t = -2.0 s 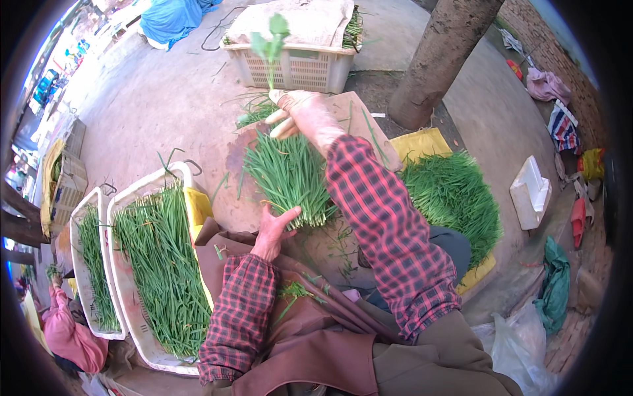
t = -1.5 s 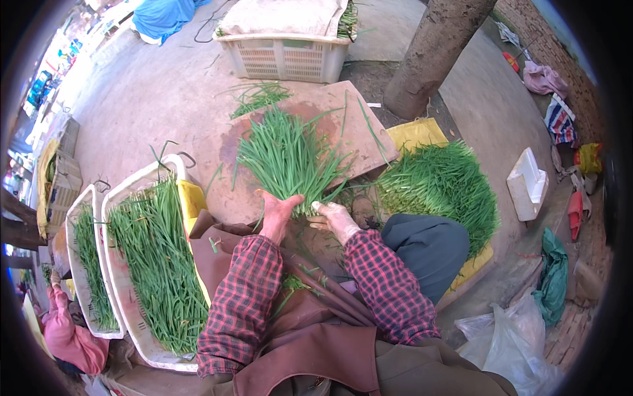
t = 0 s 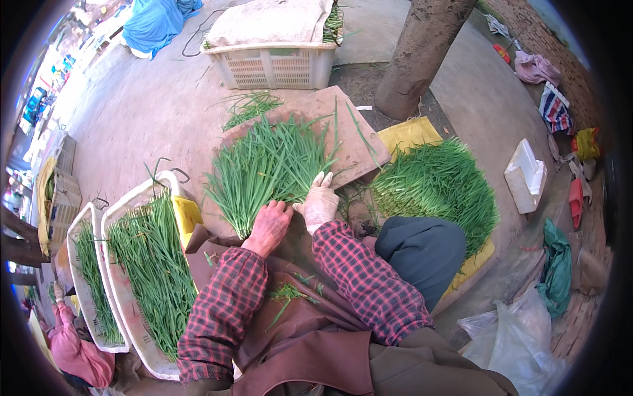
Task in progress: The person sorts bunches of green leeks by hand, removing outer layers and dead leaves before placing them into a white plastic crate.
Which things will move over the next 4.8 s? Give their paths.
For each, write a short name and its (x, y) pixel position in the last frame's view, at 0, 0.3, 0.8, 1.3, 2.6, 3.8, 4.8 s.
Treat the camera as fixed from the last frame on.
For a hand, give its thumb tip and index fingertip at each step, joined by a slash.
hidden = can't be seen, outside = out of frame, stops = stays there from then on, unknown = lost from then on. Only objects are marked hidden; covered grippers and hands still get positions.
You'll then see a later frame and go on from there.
handful of green leeks: (306, 163) (299, 156) (335, 139) (331, 136) (295, 138) (324, 170) (313, 126)
left hand: (285, 220)/(287, 213) (279, 211)/(280, 207) (267, 202)/(266, 195) (292, 211)/(291, 204) (282, 206)/(282, 193) (325, 229)/(317, 207) (327, 150)/(320, 127)
right hand: (297, 206)/(326, 172) (302, 192)/(322, 169) (352, 167)/(355, 167) (341, 171)/(346, 165) (326, 159)/(330, 158) (310, 221)/(319, 187) (306, 156)/(306, 145)

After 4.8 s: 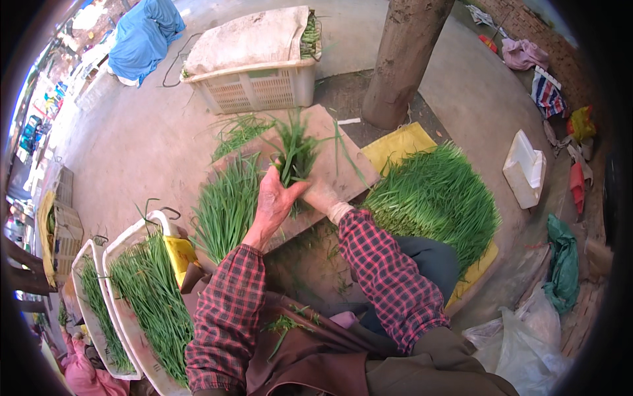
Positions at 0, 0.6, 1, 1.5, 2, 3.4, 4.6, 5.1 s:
handful of green leeks: (294, 156) (224, 229) (226, 253) (225, 268) (217, 272) (204, 265) (212, 268) (228, 272)
left hand: (308, 183)/(298, 159) (201, 193)/(204, 191) (194, 231)/(202, 226) (190, 240)/(195, 240) (181, 244)/(185, 244) (162, 252)/(164, 243) (170, 250)/(174, 242) (193, 247)/(200, 248)
right hand: (290, 188)/(290, 175) (312, 238)/(308, 213) (294, 244)/(286, 242) (297, 258)/(290, 256) (294, 242)/(286, 240) (277, 266)/(282, 264) (313, 254)/(308, 242) (274, 247)/(273, 247)

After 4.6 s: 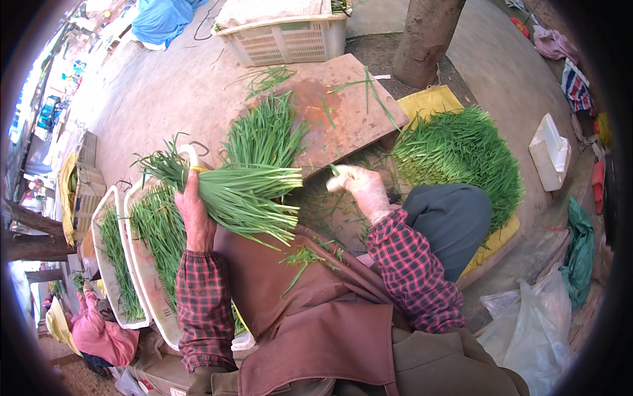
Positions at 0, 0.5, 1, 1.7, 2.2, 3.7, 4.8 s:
handful of green leeks: (233, 192) (250, 197) (245, 195) (236, 186) (224, 188) (237, 188) (241, 189)
left hand: (193, 172)/(197, 166) (216, 169)/(224, 172) (214, 175)/(224, 174) (200, 173)/(206, 169) (186, 179)/(196, 175) (196, 170)/(201, 165) (205, 175)/(214, 173)
right hand: (337, 181)/(333, 171) (300, 162)/(298, 164) (291, 197)/(286, 186) (280, 206)/(275, 196) (339, 183)/(335, 180) (292, 196)/(288, 188) (317, 185)/(308, 183)

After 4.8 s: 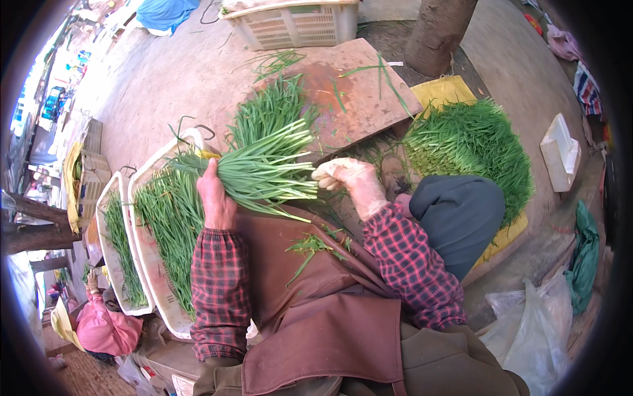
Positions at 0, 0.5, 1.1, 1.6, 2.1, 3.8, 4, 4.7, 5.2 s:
handful of green leeks: (249, 172) (249, 175) (252, 172) (258, 166) (241, 157) (238, 175) (238, 176) (236, 168) (233, 168)
left hand: (212, 159)/(222, 156) (215, 163)/(224, 160) (220, 164)/(230, 160) (221, 155)/(232, 151) (210, 161)/(222, 154) (213, 152)/(229, 151) (209, 150)/(221, 150) (196, 143)/(203, 140) (192, 149)/(197, 145)
right hand: (329, 171)/(320, 167) (306, 181)/(298, 167) (291, 178)/(287, 170) (306, 173)/(304, 182) (331, 184)/(336, 158) (319, 173)/(306, 179) (319, 177)/(310, 189) (332, 185)/(327, 176) (347, 181)/(344, 180)

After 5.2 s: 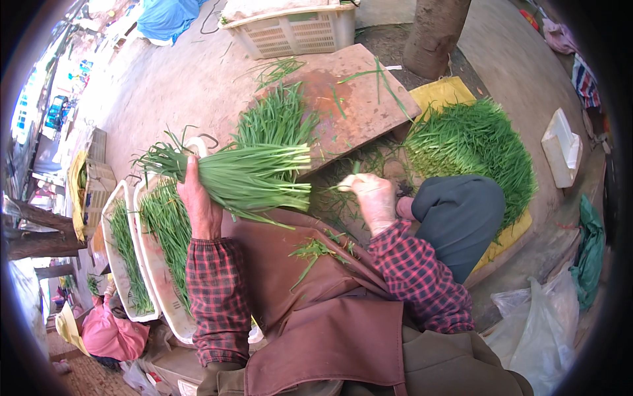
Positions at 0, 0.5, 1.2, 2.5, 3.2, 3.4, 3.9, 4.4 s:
handful of green leeks: (234, 175) (241, 182) (242, 184) (231, 176) (237, 185) (237, 186) (234, 189) (295, 163)
left hand: (194, 158)/(199, 153) (200, 156)/(205, 152) (207, 157)/(212, 155) (190, 164)/(195, 160) (196, 162)/(206, 157) (193, 162)/(203, 157) (190, 157)/(199, 153) (308, 135)/(306, 132)
right hand: (347, 187)/(344, 185) (319, 175)/(309, 157) (310, 183)/(302, 167) (304, 191)/(301, 181) (321, 164)/(321, 137) (317, 168)/(310, 164) (349, 174)/(343, 167) (299, 200)/(283, 165)

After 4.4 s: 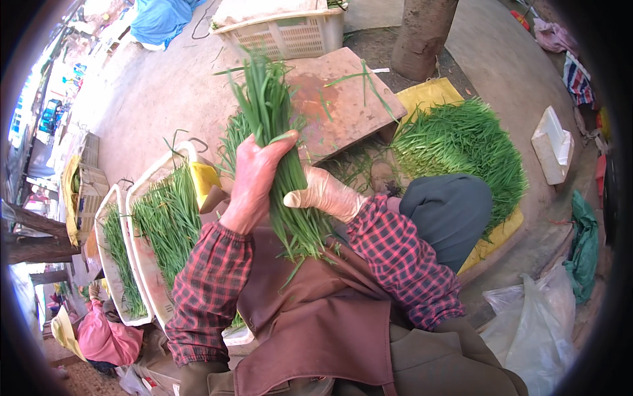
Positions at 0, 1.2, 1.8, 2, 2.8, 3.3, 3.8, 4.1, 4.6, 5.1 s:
handful of green leeks: (281, 163) (308, 185) (295, 177) (296, 177) (286, 175) (293, 178) (290, 173) (289, 172) (274, 172) (290, 168)
single leek leaf: hidden hidden hidden hidden hidden hidden hidden (329, 172) (345, 204) hidden
left hand: (293, 136)/(292, 134) (311, 246)/(327, 226) (311, 226)/(315, 211) (310, 223)/(313, 210) (310, 216)/(310, 204) (314, 222)/(316, 205) (320, 224)/(318, 210) (311, 217)/(315, 202) (300, 207)/(304, 201) (319, 213)/(315, 200)
right hand: (285, 199)/(271, 166) (314, 189)/(290, 181) (349, 181)/(335, 185) (332, 191)/(324, 192) (330, 194)/(329, 191) (326, 193)/(323, 193) (305, 186)/(317, 176) (322, 184)/(319, 181) (350, 197)/(351, 191) (306, 180)/(312, 171)

